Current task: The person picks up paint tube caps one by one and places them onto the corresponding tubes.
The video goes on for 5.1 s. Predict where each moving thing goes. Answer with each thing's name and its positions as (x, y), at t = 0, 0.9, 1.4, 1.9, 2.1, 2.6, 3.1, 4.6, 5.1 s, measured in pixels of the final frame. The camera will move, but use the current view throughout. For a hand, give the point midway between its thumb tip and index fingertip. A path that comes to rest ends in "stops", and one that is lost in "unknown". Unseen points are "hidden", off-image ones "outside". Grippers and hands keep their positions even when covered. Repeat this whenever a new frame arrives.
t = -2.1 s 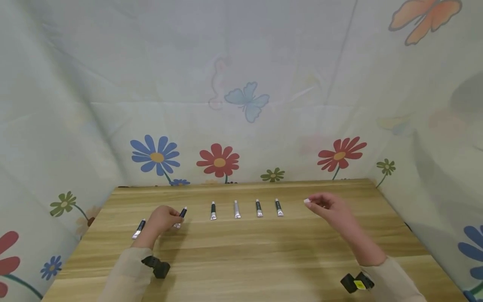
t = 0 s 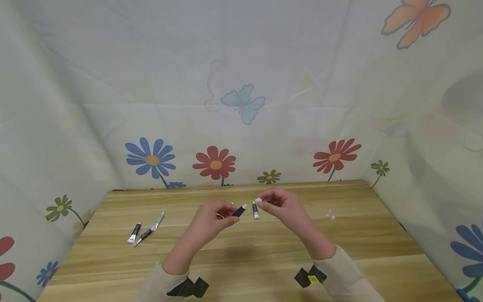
dark paint tube: (239, 212) (243, 214) (243, 212) (244, 208) (244, 210) (248, 218) (245, 217) (242, 208) (248, 209)
small white tube cap: (259, 200) (250, 206) (251, 205) (249, 202) (250, 203) (256, 209) (251, 208) (242, 199) (246, 200)
left hand: (234, 214) (238, 216) (240, 214) (239, 212) (240, 214) (244, 219) (242, 219) (239, 211) (245, 212)
right hand: (253, 201) (246, 206) (241, 204) (244, 202) (244, 204) (243, 208) (241, 208) (251, 199) (266, 194)

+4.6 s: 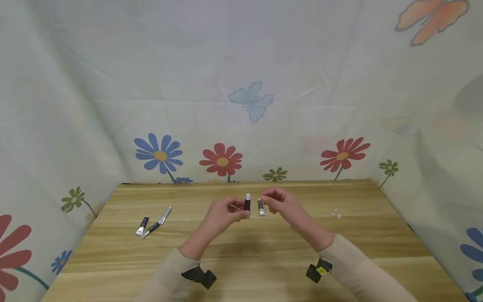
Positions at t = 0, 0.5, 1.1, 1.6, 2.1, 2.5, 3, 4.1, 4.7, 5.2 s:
dark paint tube: (248, 206) (254, 207) (271, 219) (282, 225) (283, 227) stops
small white tube cap: (248, 196) (252, 198) (270, 208) (281, 214) (282, 217) stops
left hand: (245, 208) (251, 210) (269, 221) (277, 229) (280, 232) (280, 233) (280, 232) (281, 234) (264, 226) (213, 214)
right hand: (257, 197) (272, 192) (301, 193) (319, 198) (332, 202) (335, 206) (335, 213) (332, 215) (332, 215) (338, 210)

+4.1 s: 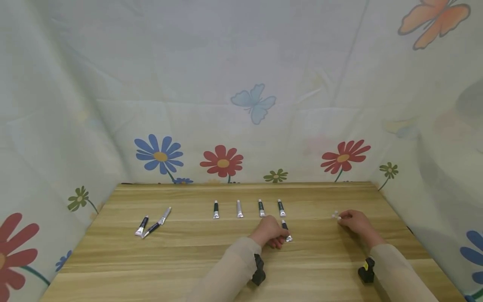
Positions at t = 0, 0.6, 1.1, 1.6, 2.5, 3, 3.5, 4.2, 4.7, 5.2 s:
dark paint tube: (152, 229) (152, 229) (152, 229) hidden hidden (157, 223) (178, 211) (226, 207) (249, 211) (260, 213)
small white tube cap: (339, 218) (339, 218) (345, 214) (345, 207) (333, 205) (329, 204) (319, 198) (297, 198) (282, 204) (271, 206)
left hand: (282, 235) (265, 227) (214, 214) (166, 215) unknown
right hand: (333, 217) (333, 217) (339, 211) (338, 205) (325, 203) (321, 203) (310, 198) (289, 198) (275, 202) (266, 205)

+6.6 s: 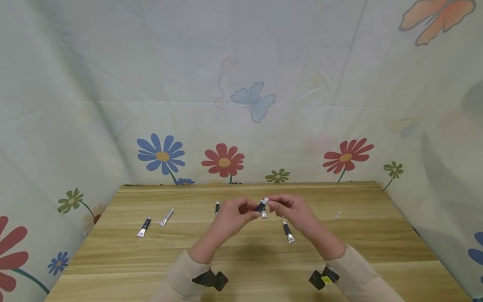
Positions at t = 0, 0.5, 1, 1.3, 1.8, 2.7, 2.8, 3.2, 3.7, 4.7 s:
dark paint tube: (260, 207) (262, 209) (262, 207) (262, 209) (261, 217) (266, 231) stops
small white tube cap: (266, 200) (269, 202) (267, 199) (264, 200) (260, 207) (265, 220) stops
left hand: (255, 211) (258, 212) (258, 210) (257, 212) (256, 220) (262, 235) stops
right hand: (262, 201) (259, 202) (261, 200) (269, 199) (289, 196) (316, 199) (318, 200) (326, 205) (331, 210) (333, 215)

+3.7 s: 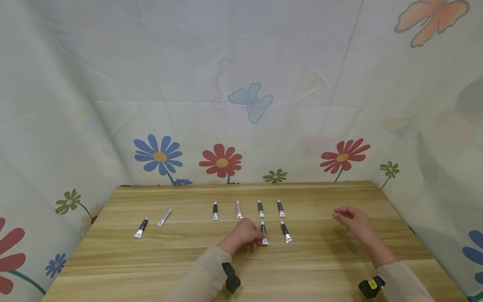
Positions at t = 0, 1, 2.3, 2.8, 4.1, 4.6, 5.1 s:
dark paint tube: (141, 228) (141, 228) (141, 228) (141, 228) hidden (143, 226) (154, 205)
small white tube cap: (334, 216) (334, 216) (334, 214) (340, 207) (315, 205) (302, 204) (302, 201)
left hand: (259, 238) (258, 237) (248, 232) (211, 217) unknown
right hand: (327, 210) (330, 215) (328, 213) (333, 206) (308, 205) (296, 204) (294, 201)

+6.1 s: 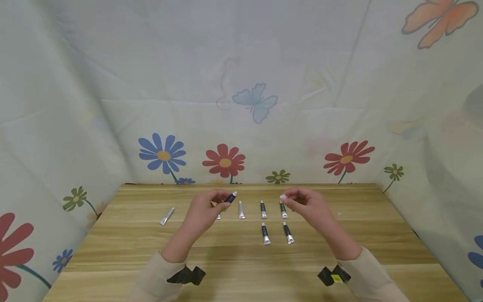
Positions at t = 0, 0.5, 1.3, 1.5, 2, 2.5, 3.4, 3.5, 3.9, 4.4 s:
dark paint tube: (230, 199) (248, 201) (256, 206) (256, 206) (257, 206) (258, 202) (258, 203) stops
small white tube cap: (283, 197) (274, 199) (263, 202) (263, 201) (266, 200) (263, 195) (264, 198) stops
left hand: (226, 199) (244, 202) (251, 206) stops
right hand: (276, 198) (268, 200) (259, 202) (258, 202) (256, 200) (259, 197) (257, 199) stops

